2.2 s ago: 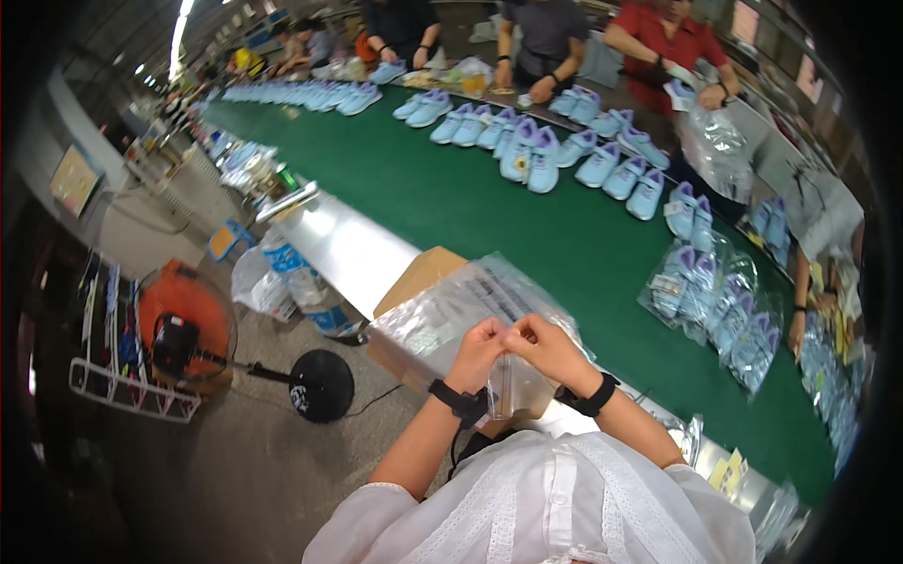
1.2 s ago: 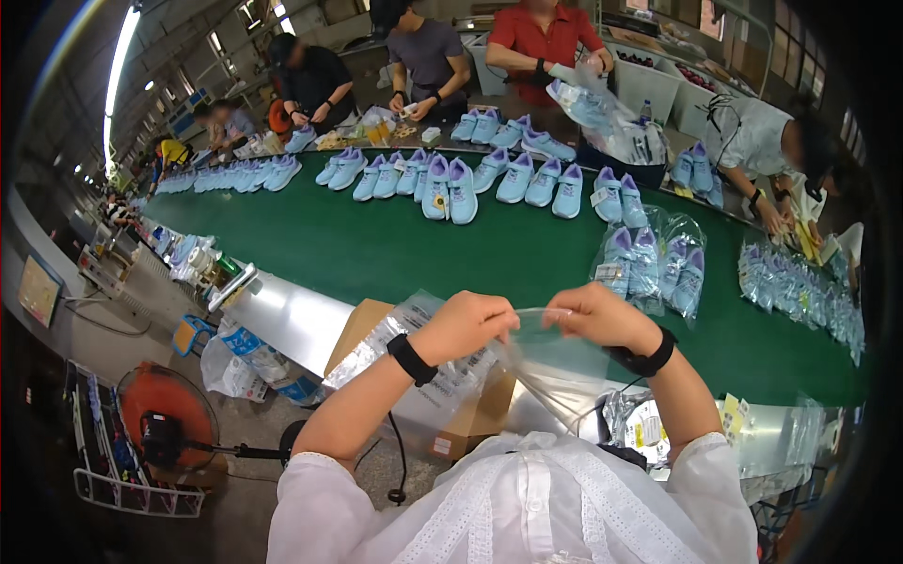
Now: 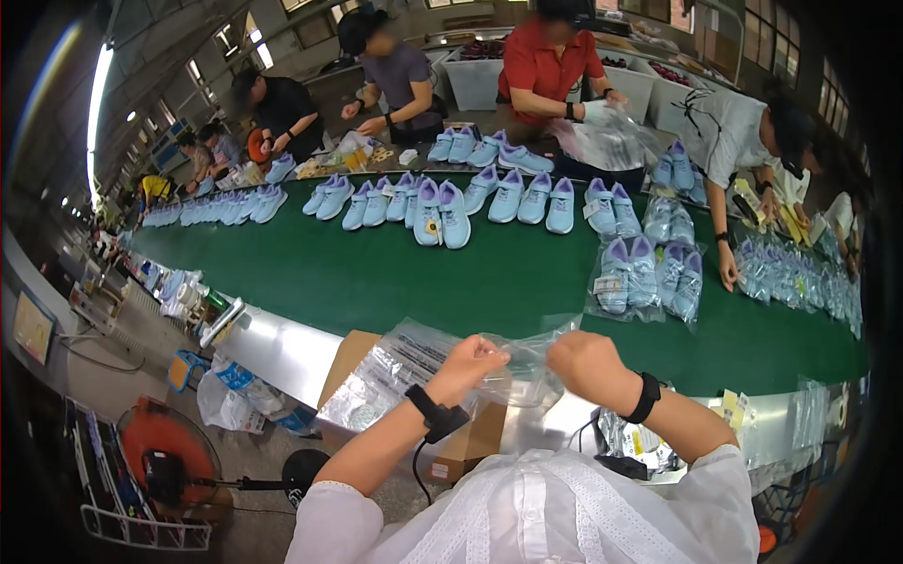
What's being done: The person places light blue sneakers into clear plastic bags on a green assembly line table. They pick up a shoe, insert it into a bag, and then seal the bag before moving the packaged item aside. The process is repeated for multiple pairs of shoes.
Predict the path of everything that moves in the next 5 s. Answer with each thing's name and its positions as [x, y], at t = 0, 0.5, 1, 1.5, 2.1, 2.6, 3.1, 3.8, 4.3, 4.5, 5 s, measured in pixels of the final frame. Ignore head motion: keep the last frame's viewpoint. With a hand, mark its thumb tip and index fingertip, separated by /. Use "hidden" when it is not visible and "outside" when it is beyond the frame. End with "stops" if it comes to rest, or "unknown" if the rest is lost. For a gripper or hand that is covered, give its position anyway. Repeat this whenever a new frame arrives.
clear plastic bag: [529, 367] [519, 377] [513, 349] [523, 375] [516, 399] [516, 344] [495, 314] [456, 297] [474, 294] [498, 295] [499, 313]
pair of light blue sneakers: [442, 213] [442, 213] [442, 213] [442, 213] [442, 213] [442, 213] [442, 213] [471, 222] [589, 293] [576, 351] [542, 358]
left hand: [499, 343]/[491, 355] [504, 336]/[501, 359] [463, 329]/[461, 328] [489, 361]/[489, 374] [478, 380]/[482, 379] [474, 331]/[477, 327] [426, 306]/[429, 305] [408, 312]/[415, 314] [460, 283]/[462, 303] [502, 285]/[505, 304] [546, 317]/[550, 312]
right hand: [556, 370]/[561, 359] [519, 445]/[521, 420] [553, 405]/[549, 389] [558, 393]/[561, 389] [544, 381]/[533, 358] [541, 361]/[542, 339] [475, 223]/[469, 228] [475, 221]/[476, 219] [617, 297]/[612, 276] [601, 352]/[593, 324] [556, 362]/[571, 353]

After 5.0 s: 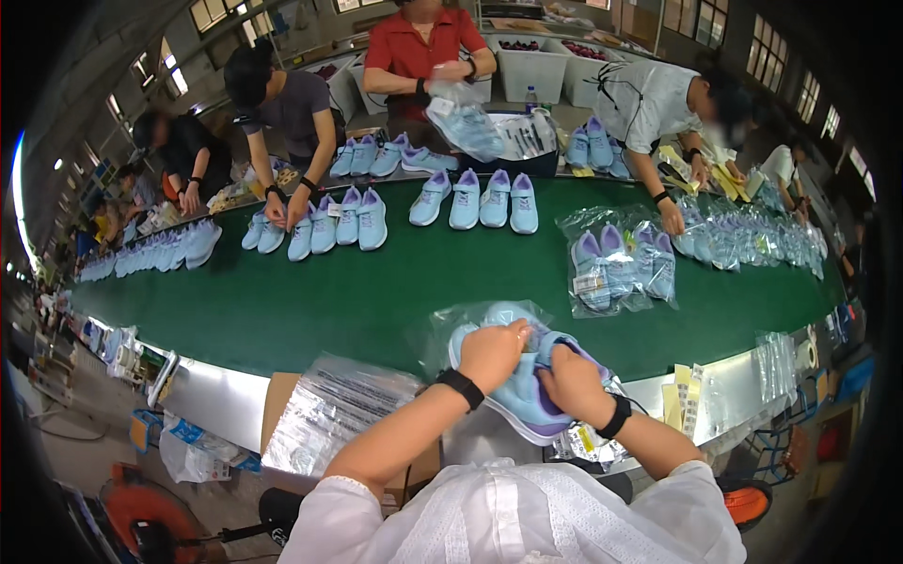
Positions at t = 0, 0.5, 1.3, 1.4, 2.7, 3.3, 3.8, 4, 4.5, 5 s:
clear plastic bag: [473, 336] [427, 321] [421, 325] [432, 334] [429, 328] [418, 314] [392, 326] [399, 333] [400, 380] [416, 306]
pair of light blue sneakers: [528, 374] [514, 348] [470, 340] [472, 342] [459, 345] [450, 333] [412, 328] [414, 338] [405, 383] [416, 314]
left hand: [525, 331]/[527, 324] [527, 296]/[525, 293] [530, 359]/[538, 355] [523, 361]/[532, 357] [403, 348]/[404, 342] [409, 349]/[401, 344] [444, 343]/[431, 327] [446, 331]/[446, 326] [475, 361]/[477, 358] [437, 391]/[421, 354]
right hand: [542, 374]/[557, 362] [521, 367]/[526, 361] [488, 372]/[486, 357] [491, 373]/[488, 357] [473, 362]/[482, 350] [464, 348]/[477, 338] [428, 362]/[432, 352] [417, 381]/[414, 372] [403, 398]/[395, 391] [430, 338]/[448, 329]

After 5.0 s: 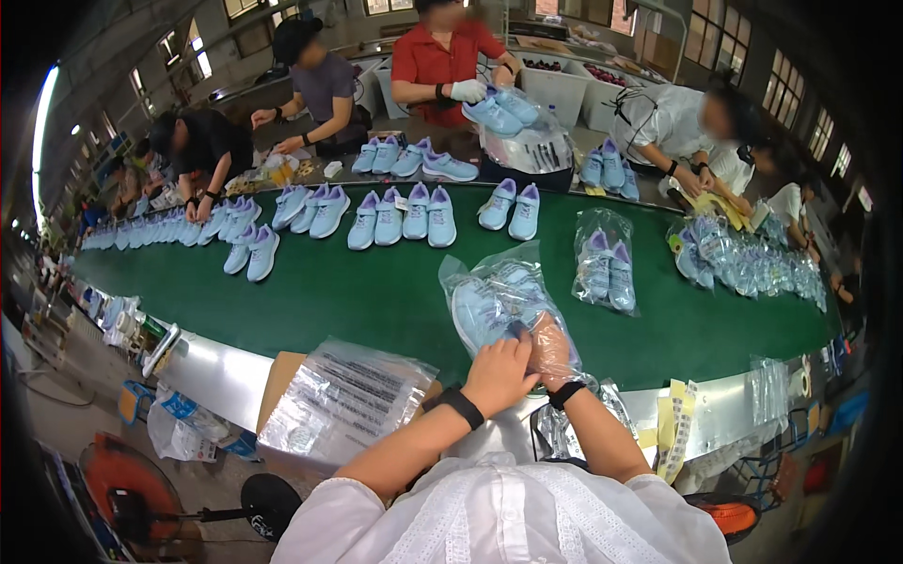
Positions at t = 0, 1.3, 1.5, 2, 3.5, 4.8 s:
clear plastic bag: [501, 303] [535, 312] [541, 326] [547, 331] [514, 291] [514, 291]
pair of light blue sneakers: [501, 310] [536, 318] [543, 326] [543, 326] [513, 290] [513, 290]
clear plastic bag: hidden hidden hidden hidden [305, 414] [304, 351]
left hand: [537, 380]/[526, 345] [488, 376]/[480, 374] [490, 403]/[481, 408] [397, 398]/[397, 407] [298, 460]/[286, 460] [330, 365]/[336, 384]
right hand: [520, 333]/[537, 325] [554, 329]/[542, 321] [550, 334]/[543, 324] [525, 337]/[529, 334] [321, 413]/[325, 419] [329, 381]/[338, 383]

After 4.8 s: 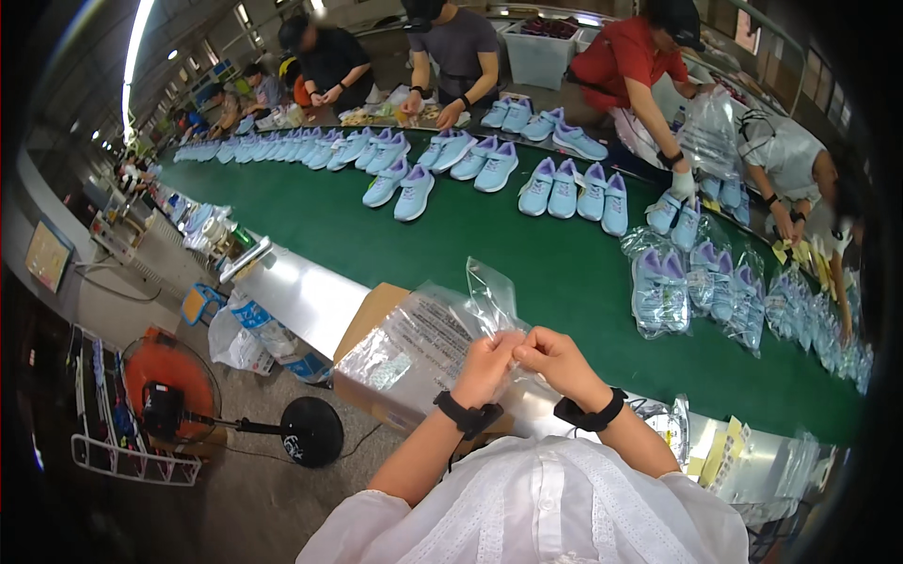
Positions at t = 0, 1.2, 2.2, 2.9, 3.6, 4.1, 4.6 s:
clear plastic bag: [492, 313] [566, 354] [536, 357] [568, 335] [559, 320] [456, 266] [411, 297]
pair of light blue sneakers: [399, 189] [399, 189] [399, 189] [399, 189] [399, 189] [399, 189] [421, 200]
left hand: [521, 335]/[519, 357] [545, 317]/[546, 341] [511, 295]/[526, 317] [545, 376]/[555, 373] [510, 271]/[517, 280] [379, 279]/[389, 273] [347, 346]/[366, 361]
right hand: [516, 353]/[521, 356] [553, 363]/[557, 354] [554, 392]/[557, 386] [571, 362]/[571, 333] [567, 352]/[557, 342] [487, 197]/[486, 187] [432, 189]/[424, 183]

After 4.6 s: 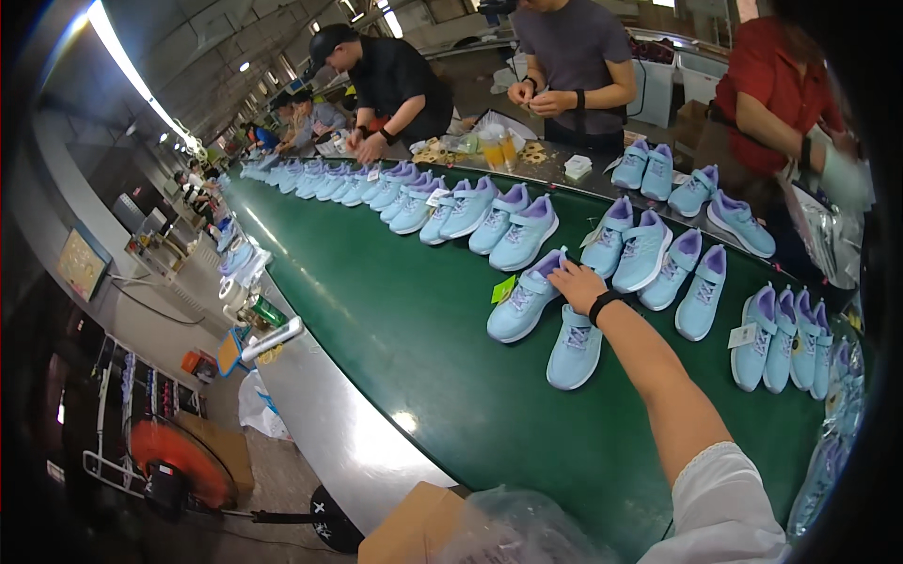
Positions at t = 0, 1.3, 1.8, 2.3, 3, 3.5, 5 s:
clear plastic bag: [522, 530] hidden hidden hidden hidden outside [661, 551]
pair of light blue sneakers: [550, 319] hidden hidden hidden hidden hidden outside

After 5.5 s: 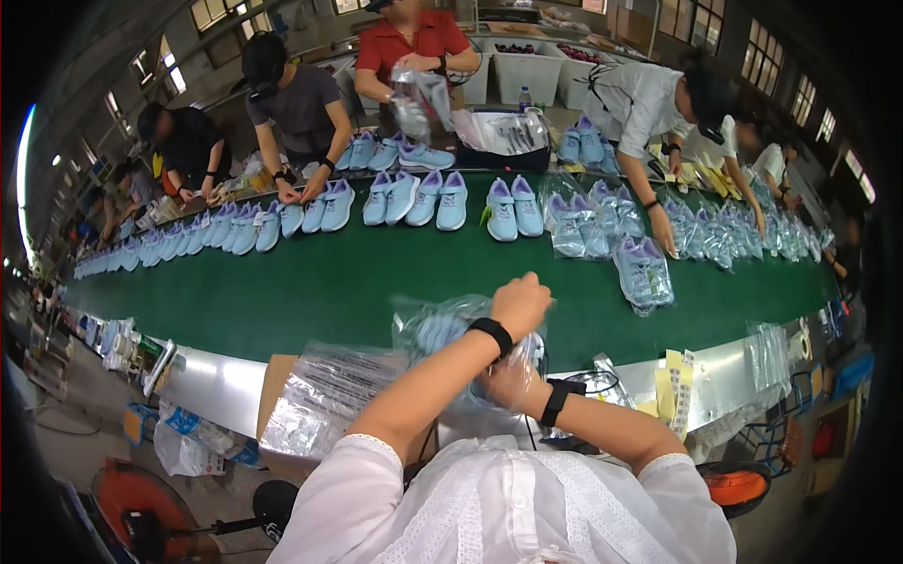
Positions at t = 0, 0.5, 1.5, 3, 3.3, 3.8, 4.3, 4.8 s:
clear plastic bag: [463, 345] [537, 295] [503, 293] [515, 304] [540, 294] [518, 242] stops
pair of light blue sneakers: [466, 345] [531, 301] [502, 302] [512, 301] [535, 291] [518, 242] stops
left hand: [543, 304]/[544, 305] [485, 350]/[474, 320] [469, 335]/[470, 325] [460, 411]/[475, 404] [354, 395]/[362, 388] [292, 428]/[289, 422] [301, 472]/[299, 474] [305, 456]/[309, 457]
right hand: [480, 373]/[475, 355] [547, 313]/[549, 297] [520, 320]/[501, 314] [516, 308]/[522, 300] [525, 300]/[525, 302] [436, 236]/[424, 236] [326, 427]/[325, 418] [334, 430]/[335, 414]

